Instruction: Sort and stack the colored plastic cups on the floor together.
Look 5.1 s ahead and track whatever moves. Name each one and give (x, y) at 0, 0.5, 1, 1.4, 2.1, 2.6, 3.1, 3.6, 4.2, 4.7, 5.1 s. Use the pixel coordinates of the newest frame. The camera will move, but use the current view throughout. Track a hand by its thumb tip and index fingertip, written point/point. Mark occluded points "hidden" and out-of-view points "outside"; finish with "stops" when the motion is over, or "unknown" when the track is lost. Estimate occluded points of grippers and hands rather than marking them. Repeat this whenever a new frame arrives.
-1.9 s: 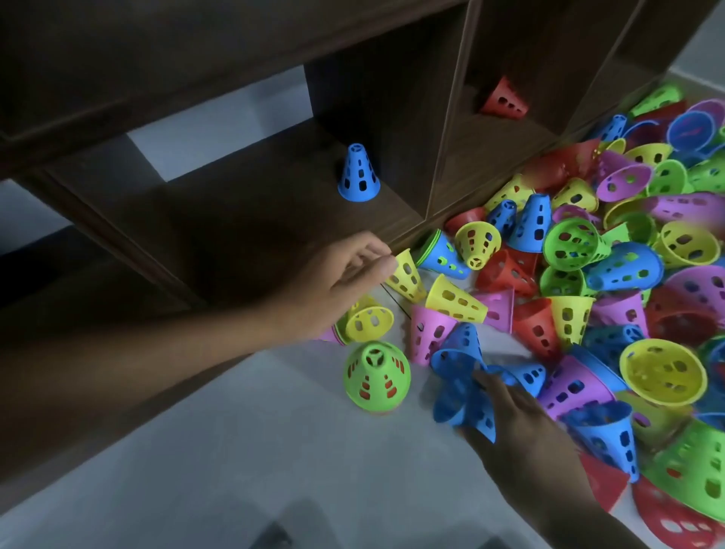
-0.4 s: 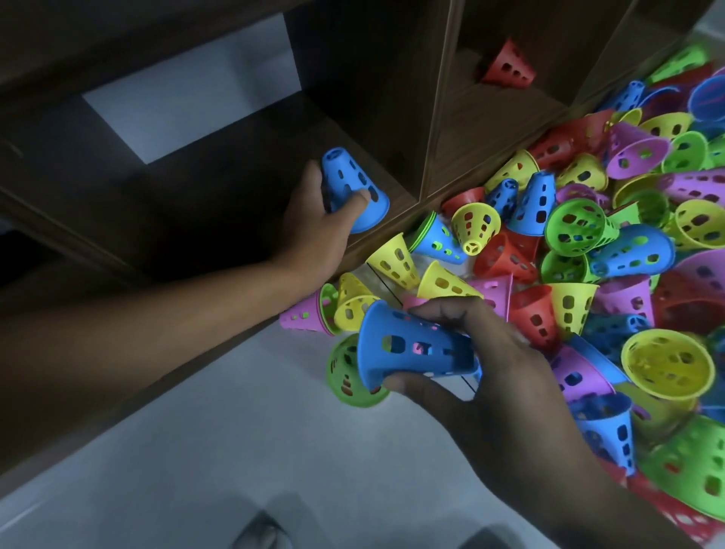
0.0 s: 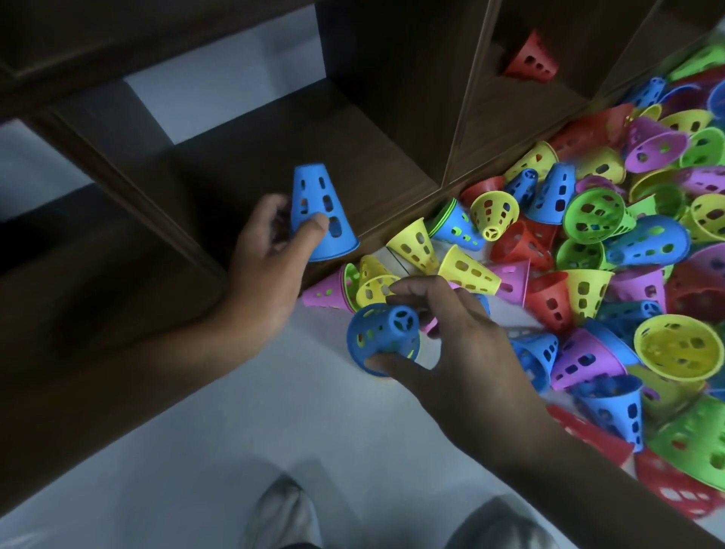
blue plastic cup: (385, 336) (384, 351) hidden hidden hidden hidden hidden hidden hidden hidden hidden
blue plastic cup: (321, 215) (355, 293) (385, 342) (384, 345) (384, 345) (384, 345) (384, 345) hidden hidden hidden hidden
blue plastic cup: (480, 303) (480, 303) (480, 303) (480, 303) (460, 349) (464, 324) (390, 309) (378, 346) (401, 363) hidden hidden
nested pink and green cups: (332, 290) (332, 290) (332, 290) (332, 290) (336, 313) (309, 327) (297, 337) (297, 315) (372, 328) (388, 340) (385, 345)
left hand: (319, 218)/(315, 208) (353, 306)/(351, 272) (373, 357)/(382, 307) (342, 315)/(343, 274) (342, 333)/(333, 304) (334, 318)/(312, 298) (316, 325)/(301, 283) (328, 337)/(329, 273) (373, 379)/(390, 294) (400, 388)/(425, 286) (372, 316)/(375, 291)
right hand: (368, 369)/(389, 295) (370, 377)/(398, 303) (451, 365)/(457, 320) (451, 361)/(454, 320) (445, 382)/(471, 366) (465, 330)/(498, 291) (391, 320)/(437, 247) (372, 372)/(395, 298) (453, 336)/(459, 290) (459, 311)/(458, 292) (461, 316)/(462, 317)

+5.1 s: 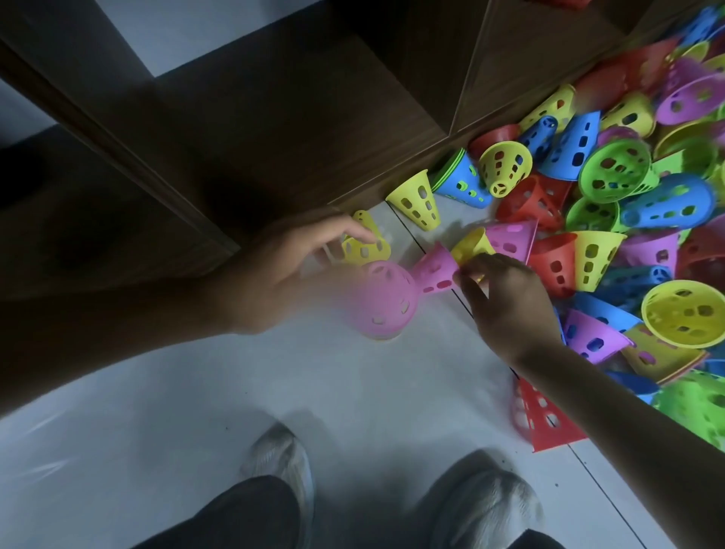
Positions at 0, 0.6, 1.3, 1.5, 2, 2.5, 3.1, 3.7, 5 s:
pink plastic cup: (436, 269) (452, 241) (379, 242) (355, 270) (371, 295) (373, 309) hidden hidden hidden
yellow plastic cup: (365, 241) (365, 241) (326, 230) (321, 204) (341, 174) (376, 215) (377, 294) (411, 321) hidden
yellow plastic cup: (472, 246) (472, 246) (472, 246) (472, 246) (472, 246) (472, 246) (468, 259) (506, 276) (463, 382)
left hand: (367, 270)/(372, 244) (352, 261)/(355, 245) (336, 233)/(324, 224) (342, 236)/(321, 202) (335, 186)/(328, 114) (373, 288)/(360, 216) (383, 333)/(380, 262) (414, 354)/(412, 291) (398, 296)/(404, 269)
right hand: (461, 274)/(462, 276) (497, 263)/(481, 272) (451, 279)/(425, 287) (421, 291)/(403, 303) (419, 313)/(411, 320) (456, 304)/(464, 293) (463, 292)/(486, 245) (497, 301)/(520, 246) (503, 430)/(530, 360)

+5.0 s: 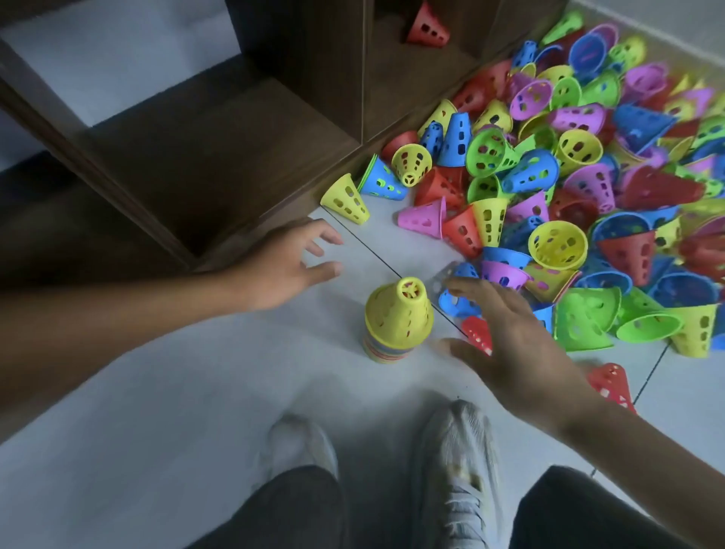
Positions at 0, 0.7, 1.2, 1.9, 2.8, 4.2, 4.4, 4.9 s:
yellow plastic cup: (346, 199) (351, 197) (363, 214) (414, 165) (387, 318) hidden hidden hidden
red plastic cup: (478, 333) (478, 333) (517, 345) (536, 265) (427, 270) (396, 317) stops
nested blue and green cups: (382, 179) (382, 179) (382, 179) (382, 179) (382, 179) (380, 202) (378, 204) (378, 212)
pink plastic cup: (503, 275) (503, 275) (503, 275) (503, 275) (503, 275) (500, 278) (499, 281) (495, 303)
left hand: (341, 265)/(342, 244) (348, 218)/(348, 178) (342, 224)/(364, 202) (424, 209)/(395, 165) (392, 332)/(403, 273) (373, 220)/(377, 194) (367, 223)/(372, 198) (366, 238)/(361, 205)
right hand: (439, 345)/(446, 285) (492, 370)/(516, 330) (500, 374)/(530, 349) (545, 283)/(506, 275) (398, 320)/(435, 258) (483, 300)/(497, 261) (482, 308)/(495, 268) (483, 297)/(490, 294)

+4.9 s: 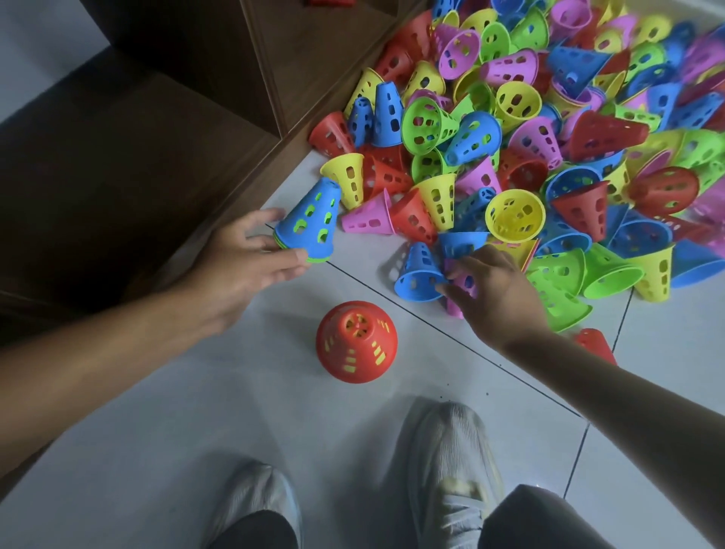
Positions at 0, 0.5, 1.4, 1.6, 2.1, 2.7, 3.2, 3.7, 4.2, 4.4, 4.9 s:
nested blue and green cups: (310, 222) (306, 212) (350, 368) (348, 377) hidden hidden hidden hidden hidden hidden hidden
blue plastic cup: (419, 274) (417, 265) (392, 271) (368, 284) (349, 344) (345, 374) hidden hidden hidden hidden hidden
pink plastic cup: (459, 290) (445, 305) (487, 270) (466, 266) (473, 283) (407, 290) (361, 334) (355, 341) stops
nested yellow and pink cups: (515, 251) (515, 251) (515, 251) (515, 251) (515, 251) (515, 251) (515, 251) (515, 251) (515, 251) (508, 266) (507, 262)
left hand: (302, 256)/(289, 216) (315, 302)/(306, 224) (351, 414)/(337, 283) (328, 332)/(350, 265) (359, 371)/(348, 306) (418, 377)/(395, 224) (372, 378)/(368, 296) (323, 258)/(346, 257) (374, 233)/(376, 209) (375, 234)/(379, 204) (375, 241)/(364, 215)
right hand: (444, 288)/(452, 282) (445, 281)/(450, 292) (457, 326)/(475, 317) (446, 322)/(452, 315) (518, 297)/(500, 280) (492, 308)/(439, 267) (506, 310)/(490, 304) (509, 310)/(514, 286) (499, 283)/(500, 265) (518, 272)/(512, 261) (541, 265)/(543, 254)

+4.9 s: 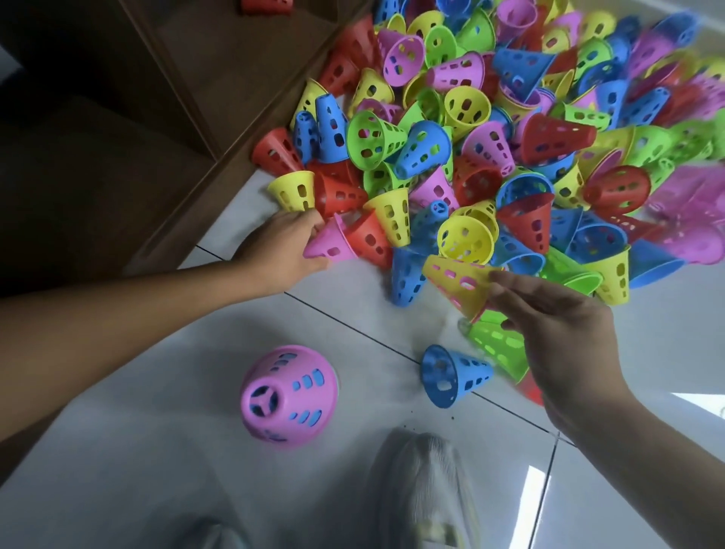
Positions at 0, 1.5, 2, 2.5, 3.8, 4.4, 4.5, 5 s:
pink plastic cup: (330, 240) (234, 510) outside outside hidden hidden hidden hidden
nested yellow and pink cups: (461, 283) hidden (327, 293) hidden (384, 371) (491, 327) stops
red plastic cup: (531, 388) (531, 388) (531, 388) (531, 388) (565, 385) (565, 390) (558, 390) (549, 418)
blue plastic cup: (453, 375) (453, 375) (453, 375) (453, 375) (453, 375) (453, 375) (453, 375) (531, 452)
stack of multicolored cups: (291, 398) (291, 398) (291, 398) (291, 398) (379, 406) (467, 362) (458, 365) (458, 365)
left hand: (329, 264)/(316, 237) (250, 467)/(215, 395) outside/(263, 302) unknown

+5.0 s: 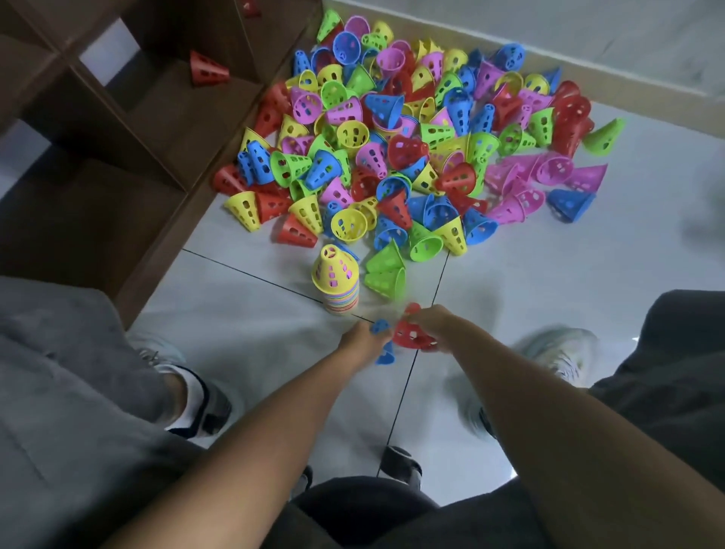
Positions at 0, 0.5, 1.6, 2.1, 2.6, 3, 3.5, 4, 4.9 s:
red plastic cup: (415, 331) (418, 306) (387, 202) (335, 245) (334, 270) stops
blue plastic cup: (383, 341) (390, 337) (334, 266) (334, 284) hidden hidden hidden hidden hidden
blue plastic cup: (338, 258) (338, 258) (338, 258) (338, 258) (338, 258) (338, 258) (335, 257) (313, 247) (300, 224)
green plastic cup: (386, 271) (386, 271) (386, 271) (386, 271) (386, 271) (386, 271) (386, 271) (392, 266) (395, 238)
left hand: (390, 328)/(376, 343) (388, 312)/(384, 325) (345, 273)/(327, 245) (313, 275)/(303, 266) (311, 275)/(309, 272) (323, 264)/(326, 239) (331, 269)/(340, 258) (321, 259)/(299, 249) (293, 248)/(275, 204)
right hand: (403, 320)/(414, 322) (414, 289)/(417, 299) (371, 198)/(395, 192) (326, 250)/(339, 222) (333, 288)/(338, 250) (382, 294)/(389, 261) (386, 312)/(391, 289) (393, 283)/(395, 272) (407, 242)/(412, 244)

